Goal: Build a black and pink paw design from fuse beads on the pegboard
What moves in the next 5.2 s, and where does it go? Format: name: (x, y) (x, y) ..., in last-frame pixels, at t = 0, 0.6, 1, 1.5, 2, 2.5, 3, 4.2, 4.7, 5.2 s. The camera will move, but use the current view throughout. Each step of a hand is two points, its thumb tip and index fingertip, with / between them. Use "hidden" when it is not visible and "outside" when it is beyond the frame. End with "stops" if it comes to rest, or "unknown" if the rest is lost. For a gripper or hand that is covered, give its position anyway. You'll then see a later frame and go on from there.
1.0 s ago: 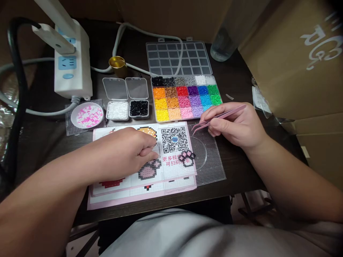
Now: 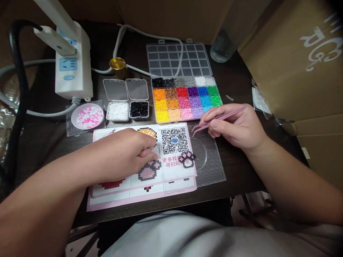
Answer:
right hand: (208, 125)/(204, 123) (208, 125)/(203, 122) (208, 124)/(204, 122) (213, 119)/(209, 116) (213, 121)/(209, 115) (213, 119)/(210, 114) (213, 119)/(210, 115) (211, 120)/(208, 116) stops

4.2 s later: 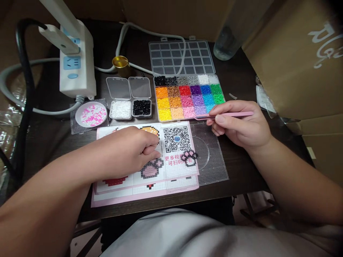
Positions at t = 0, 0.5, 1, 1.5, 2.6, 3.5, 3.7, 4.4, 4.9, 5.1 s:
pink curved tweezers: (224, 115) (224, 115) (224, 115) (224, 115) (226, 112) (226, 121) (226, 121) (225, 121) (224, 134) (223, 137)
right hand: (214, 118)/(212, 114) (214, 119)/(212, 113) (212, 120)/(211, 113) (212, 121)/(210, 114) (214, 119)/(210, 112) (213, 130)/(209, 127) (214, 132)/(210, 130) (214, 131)/(209, 131) (211, 143)/(210, 142) (211, 149)/(210, 149)

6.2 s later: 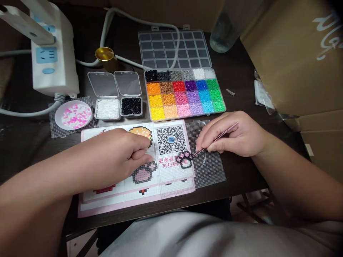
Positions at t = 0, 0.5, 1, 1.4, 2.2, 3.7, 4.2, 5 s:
right hand: (202, 148)/(201, 153) (204, 149)/(201, 153) (204, 146)/(202, 150) (206, 145)/(205, 147) (207, 146)/(203, 147) (206, 148)/(203, 150) (209, 154)/(206, 155) (208, 155)/(204, 156)

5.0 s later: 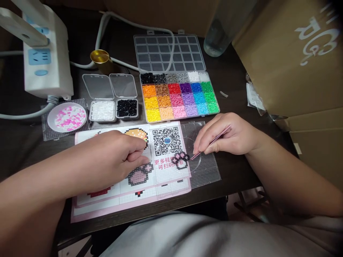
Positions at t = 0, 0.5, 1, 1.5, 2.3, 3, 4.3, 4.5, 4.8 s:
pink curved tweezers: (211, 142) (212, 139) (219, 112) (219, 108) (216, 110) (214, 145) stops
right hand: (203, 156)/(199, 157) (203, 152)/(201, 152) (213, 119)/(206, 114) (214, 112)/(207, 109) (209, 114)/(203, 110) (203, 157)/(199, 161) stops

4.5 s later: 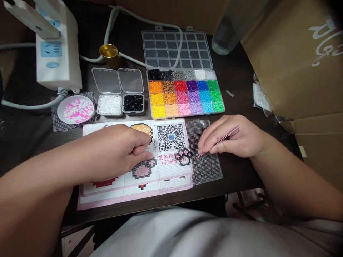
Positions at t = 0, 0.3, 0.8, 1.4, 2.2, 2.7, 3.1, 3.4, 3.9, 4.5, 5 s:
pink curved tweezers: (217, 143) (217, 142) (218, 124) (220, 112) (148, 78) (159, 70) (154, 90) (154, 91) (158, 80) (237, 113) (230, 102)
right hand: (207, 154)/(204, 158) (207, 154)/(204, 158) (208, 135)/(203, 133) (208, 123)/(203, 120) (130, 83)/(131, 91) (142, 72)/(145, 85) (141, 89)/(143, 101) (142, 92)/(144, 104) (143, 80)/(149, 87) (227, 117)/(224, 109) (224, 98)/(215, 102)

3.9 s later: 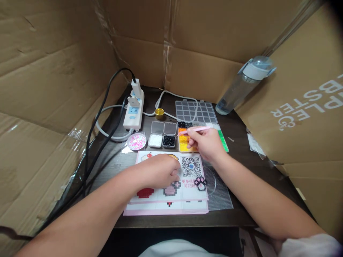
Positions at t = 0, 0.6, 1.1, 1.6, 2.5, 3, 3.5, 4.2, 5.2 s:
pink curved tweezers: (192, 130) (238, 153) (234, 146) (230, 145) (226, 143) (220, 144) stops
right hand: (184, 130)/(185, 132) (233, 155)/(231, 150) (230, 144)/(224, 145) (224, 144)/(219, 144) (219, 141)/(215, 141) (214, 143)/(208, 144) (210, 145)/(206, 146) stops

